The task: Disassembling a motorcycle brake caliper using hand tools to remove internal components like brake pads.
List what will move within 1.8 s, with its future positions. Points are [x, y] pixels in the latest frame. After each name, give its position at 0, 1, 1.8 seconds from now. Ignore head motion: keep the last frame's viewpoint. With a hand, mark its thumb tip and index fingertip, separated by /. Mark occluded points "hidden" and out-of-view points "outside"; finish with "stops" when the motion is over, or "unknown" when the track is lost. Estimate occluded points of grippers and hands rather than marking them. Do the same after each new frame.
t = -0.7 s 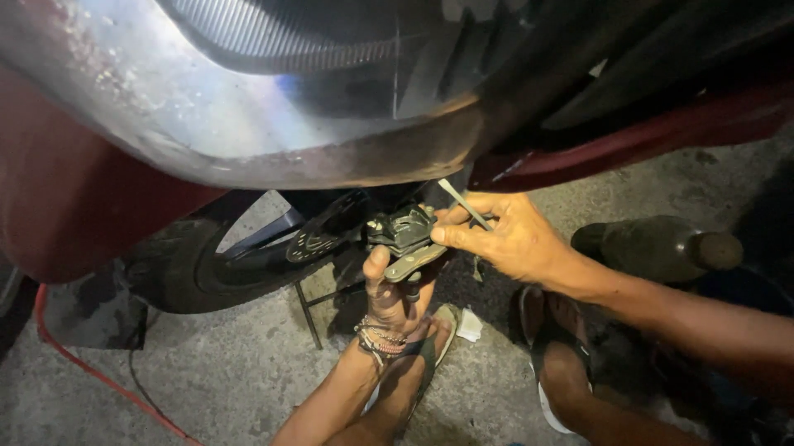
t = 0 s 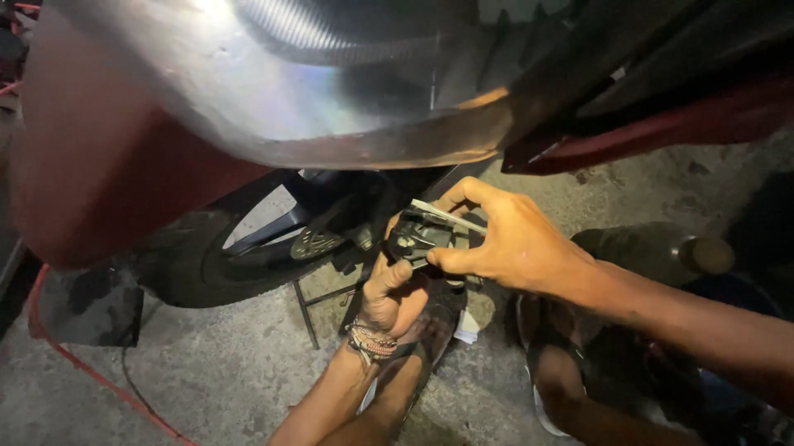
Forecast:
black metal brake caliper: [422, 239] [451, 236] [456, 233]
flathead screwdriver: [457, 219] [486, 299] [485, 248]
left hand: [407, 257]/[415, 212] [443, 253]/[434, 200] [433, 248]/[430, 206]
right hand: [431, 261]/[445, 212] [494, 280]/[483, 262] [481, 289]/[453, 277]

